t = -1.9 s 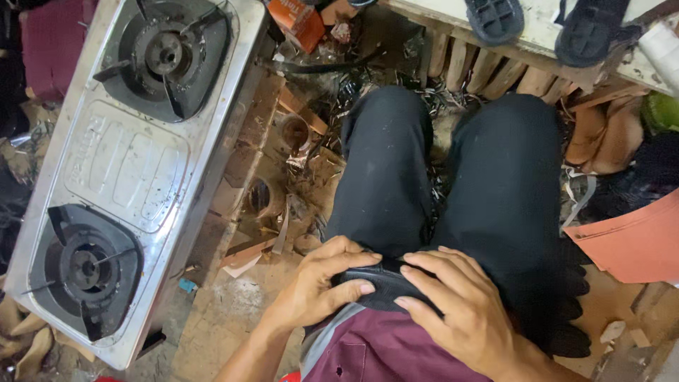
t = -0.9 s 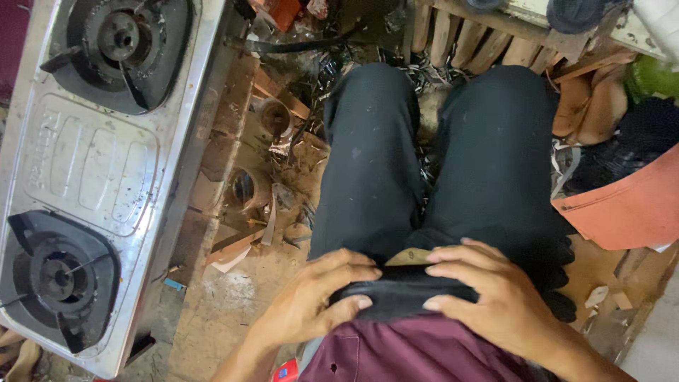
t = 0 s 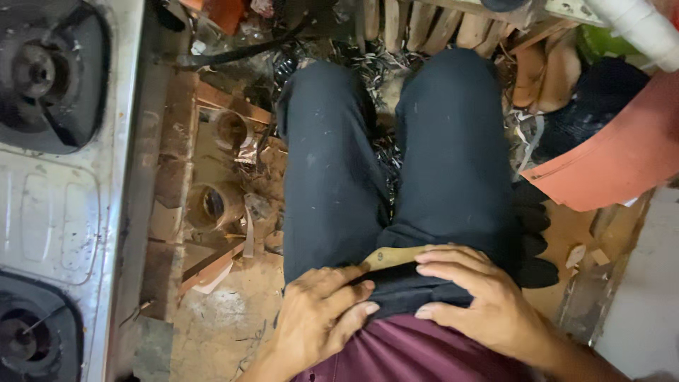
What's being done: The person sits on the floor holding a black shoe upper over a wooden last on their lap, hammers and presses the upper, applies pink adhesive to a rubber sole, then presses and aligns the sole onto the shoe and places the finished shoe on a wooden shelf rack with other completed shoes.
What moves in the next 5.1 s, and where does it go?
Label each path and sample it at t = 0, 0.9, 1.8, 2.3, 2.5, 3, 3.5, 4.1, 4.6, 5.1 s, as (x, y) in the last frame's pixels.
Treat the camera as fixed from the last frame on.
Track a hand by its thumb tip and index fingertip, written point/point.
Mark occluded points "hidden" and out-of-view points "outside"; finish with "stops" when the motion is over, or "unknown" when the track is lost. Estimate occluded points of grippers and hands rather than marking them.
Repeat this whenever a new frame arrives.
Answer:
black soled shoe on wooden last: (403, 284) (403, 280) (411, 307) (393, 230) (390, 234) (399, 229) (398, 225) (401, 212) (407, 209) (406, 219)
hammer with white wrapped handle: (631, 21) (631, 21) (631, 21) outside (573, 131) (493, 241) (483, 251) (506, 224) (521, 194) (518, 175)
left hand: (374, 312)/(369, 291) (367, 316)/(353, 256) (383, 320)/(374, 276) (350, 128)/(389, 122) (392, 137)/(407, 127) (409, 136)/(410, 143) (414, 133)/(415, 140) (423, 140)/(417, 141) (447, 185)/(419, 143) (445, 192)/(418, 147)
right hand: (422, 309)/(423, 269) (445, 285)/(449, 251) (419, 304)/(429, 267) outside (565, 96)/(626, 19) (461, 216)/(450, 195) (456, 234)/(449, 217) (477, 206)/(461, 200) (472, 184)/(466, 178) (467, 164)/(460, 165)

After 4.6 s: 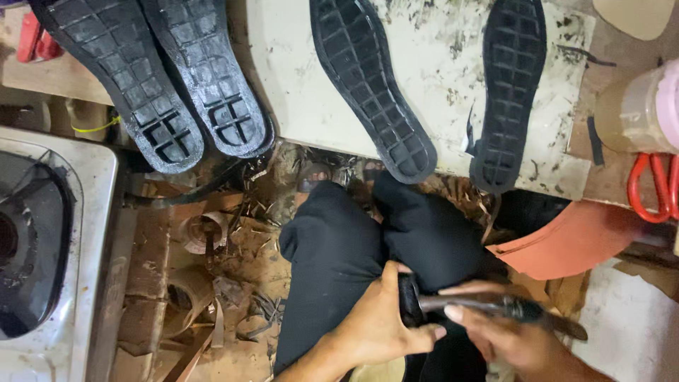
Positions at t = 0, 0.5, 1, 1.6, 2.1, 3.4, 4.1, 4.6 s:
black soled shoe on wooden last: (403, 355) (402, 361) outside outside outside (391, 322) (391, 319) (393, 327)
hammer with white wrapped handle: (499, 316) (495, 298) outside outside outside outside (486, 364) (462, 318)
left hand: (440, 336)/(406, 273) (438, 337)/(405, 274) outside/(473, 376) outside outside (381, 334)/(393, 303) (380, 335)/(400, 318) (387, 351)/(398, 317)
right hand: (457, 314)/(449, 300) (452, 295)/(443, 287) outside/(490, 355) outside outside/(544, 357) outside/(446, 365) (451, 356)/(447, 334) (445, 302)/(448, 324)

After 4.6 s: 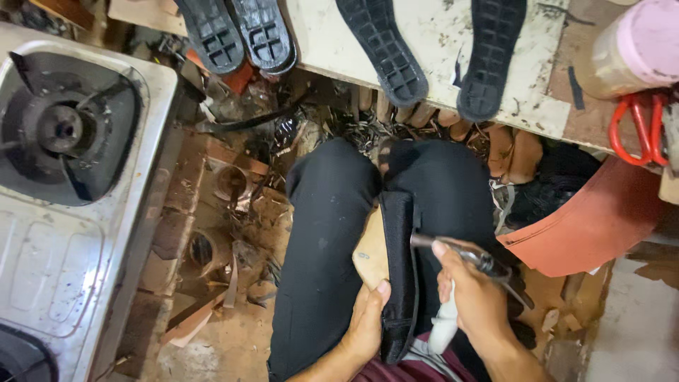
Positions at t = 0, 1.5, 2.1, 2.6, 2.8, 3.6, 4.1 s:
black soled shoe on wooden last: (390, 271) (394, 276) (397, 271) (385, 265) (390, 323) (404, 364) (382, 272)
hammer with white wrapped handle: (462, 278) (486, 288) (493, 263) (504, 297) (510, 353) outside (471, 347)
left hand: (382, 286)/(397, 266) (406, 251)/(396, 227) (409, 265)/(398, 234) (393, 294)/(386, 240) (401, 362)/(396, 307) outside/(393, 344) (374, 277)/(393, 272)
right hand: (443, 254)/(444, 276) (460, 271)/(445, 265) (460, 255)/(448, 255) (472, 294)/(451, 271) (457, 338)/(453, 313) outside/(429, 313) (443, 351)/(432, 312)

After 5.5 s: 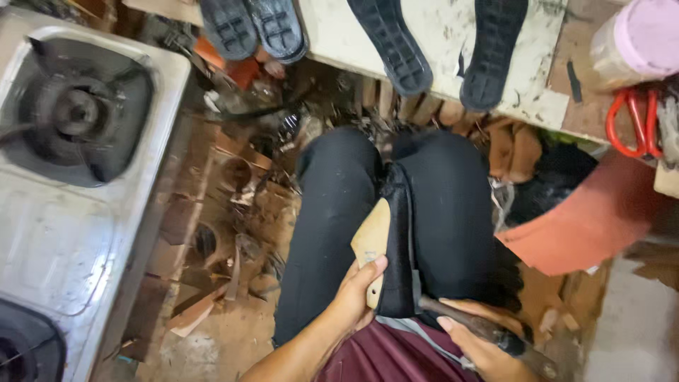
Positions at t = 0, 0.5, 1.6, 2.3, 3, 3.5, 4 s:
black soled shoe on wooden last: (388, 249) (387, 232) (387, 192) (390, 184) (388, 186) (394, 184) (400, 191)
hammer with white wrapped handle: (488, 331) (434, 316) (447, 233) (380, 238) (441, 226) (550, 268) (633, 321)
left hand: (384, 262)/(394, 248) (343, 270)/(339, 207) (332, 190)/(331, 169) (349, 218)/(331, 163) (350, 218)/(333, 163) (371, 204)/(377, 147) (365, 203)/(378, 153)
right hand: (450, 327)/(447, 308) (430, 323)/(429, 274) (435, 248)/(440, 234) (391, 251)/(393, 225) (432, 248)/(436, 228) (493, 274)/(487, 246) (509, 288)/(502, 276)

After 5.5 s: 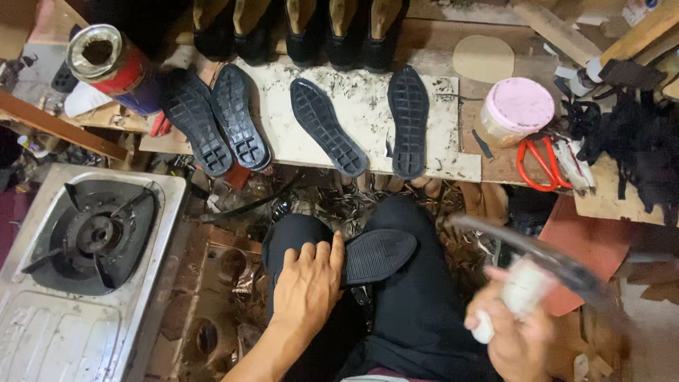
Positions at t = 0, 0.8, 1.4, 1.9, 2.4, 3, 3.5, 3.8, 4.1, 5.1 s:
black soled shoe on wooden last: (359, 259) (354, 269) (354, 302) (382, 319) (390, 333) (398, 312) (397, 310) (395, 322) (465, 235) outside
hammer with white wrapped handle: (527, 284) (486, 198) (486, 170) stops
left hand: (329, 272)/(335, 233) (359, 316)/(331, 241) (358, 334)/(352, 270) (334, 320)/(337, 273) (336, 344)/(331, 311) (318, 281)/(333, 291) (313, 283)/(333, 297) (308, 272)/(330, 278) (298, 239)/(307, 228) (318, 224)/(319, 229)
right hand: (472, 293)/(471, 279) (483, 220)/(498, 193) (447, 222)/(456, 186) (422, 352)/(403, 317) (453, 350)/(412, 335) (466, 336)/(447, 295) (463, 324)/(446, 287) (447, 369)/(440, 287) (519, 298)/(544, 230) outside

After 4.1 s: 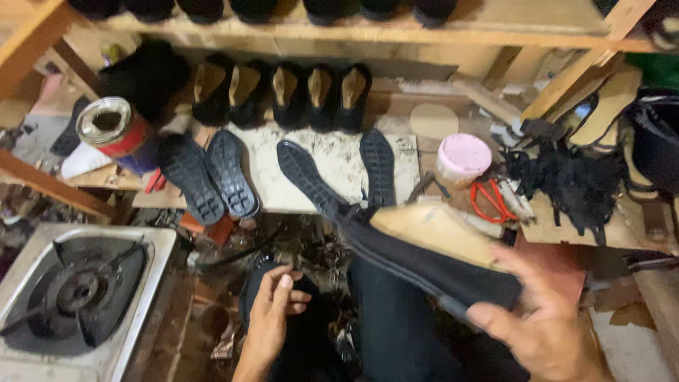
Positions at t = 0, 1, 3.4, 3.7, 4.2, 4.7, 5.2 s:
black soled shoe on wooden last: (430, 258) outside (500, 2) stops
soleless black shoe with pink strip: hidden hidden outside outside outside (69, 1) (359, 288)
left hand: (286, 280)/(293, 271) (304, 264)/(305, 268) outside outside outside (83, 121)/(11, 89) (343, 306)/(341, 293)
right hand: (480, 308)/(491, 249) (465, 1)/outside unknown

